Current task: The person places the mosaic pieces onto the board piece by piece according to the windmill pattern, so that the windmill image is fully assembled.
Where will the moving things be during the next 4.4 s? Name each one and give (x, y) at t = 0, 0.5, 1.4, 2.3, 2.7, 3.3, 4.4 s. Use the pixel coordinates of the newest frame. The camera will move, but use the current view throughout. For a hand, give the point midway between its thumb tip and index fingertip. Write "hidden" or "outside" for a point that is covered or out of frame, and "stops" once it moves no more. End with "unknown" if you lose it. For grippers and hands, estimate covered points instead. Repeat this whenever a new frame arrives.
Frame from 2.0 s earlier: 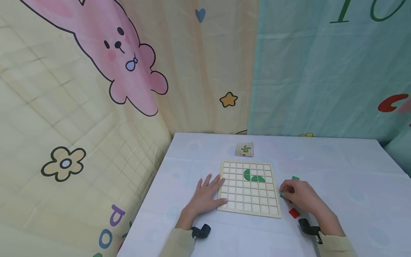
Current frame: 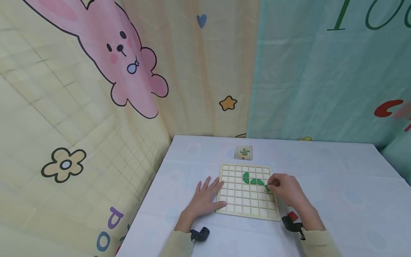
green quarter-circle mosaic piece: (268, 188) (260, 186) (250, 186) (246, 187) stops
right hand: (267, 187) (260, 186) (251, 183) (247, 185) (246, 186) (247, 186) (279, 177)

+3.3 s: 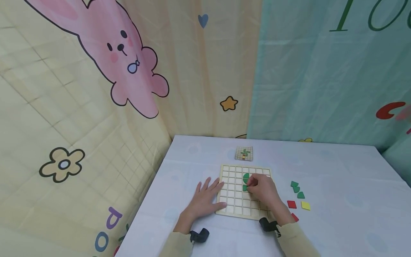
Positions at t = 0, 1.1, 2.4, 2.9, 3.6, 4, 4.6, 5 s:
green quarter-circle mosaic piece: (294, 184) hidden (291, 184) (290, 185) (289, 185) (289, 185) (288, 183) (286, 182)
right hand: (248, 188) (280, 179) (291, 187) (290, 188) (290, 188) (290, 187) (290, 184) (287, 184)

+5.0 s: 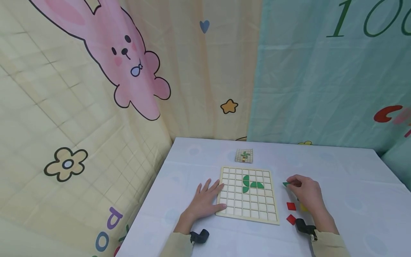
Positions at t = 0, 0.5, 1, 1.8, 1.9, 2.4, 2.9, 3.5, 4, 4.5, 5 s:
green quarter-circle mosaic piece: (286, 183) (279, 183) (270, 184) (260, 182) (258, 182) (252, 183) (246, 183) (240, 186) stops
right hand: (287, 185) (280, 184) (271, 184) (260, 183) (259, 183) (251, 183) (244, 184) (238, 186) (237, 188) stops

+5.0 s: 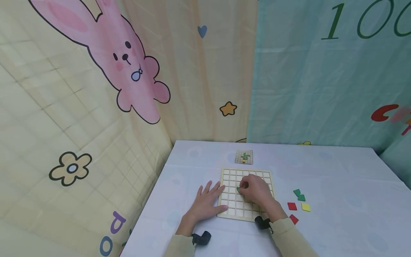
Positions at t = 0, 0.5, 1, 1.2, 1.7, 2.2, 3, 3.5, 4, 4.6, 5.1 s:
green quarter-circle mosaic piece: (297, 192) (297, 192) (297, 192) (297, 192) (297, 192) (297, 192) (298, 191) (297, 192) (294, 191) (287, 188) (282, 187)
right hand: (239, 191) (246, 187) (259, 186) (265, 186) (284, 188) (296, 193) (299, 195) (297, 196) (295, 194) (289, 190) (281, 187)

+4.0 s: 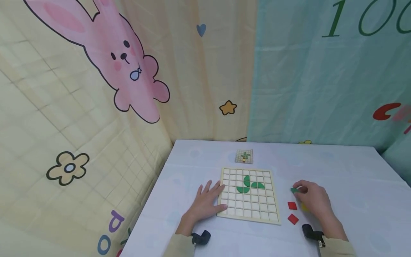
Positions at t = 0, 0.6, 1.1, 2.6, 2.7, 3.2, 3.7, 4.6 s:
green quarter-circle mosaic piece: (294, 190) (287, 187) (281, 186) (256, 189) stops
right hand: (295, 193) (289, 189) (281, 186) (256, 189) (255, 190) (254, 192) (254, 193) (266, 188)

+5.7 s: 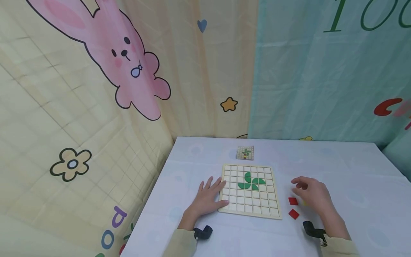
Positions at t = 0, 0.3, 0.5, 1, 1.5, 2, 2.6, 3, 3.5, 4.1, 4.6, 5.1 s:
green quarter-circle mosaic piece: hidden hidden hidden (304, 193) (304, 191) (303, 192) (300, 190) (294, 189) (288, 187) (280, 187) (271, 189) (262, 190)
right hand: (293, 188) (298, 190) (302, 192) (305, 195) (306, 194) (305, 194) (301, 193) (295, 192) (290, 189) (282, 188) (272, 190) (264, 190)

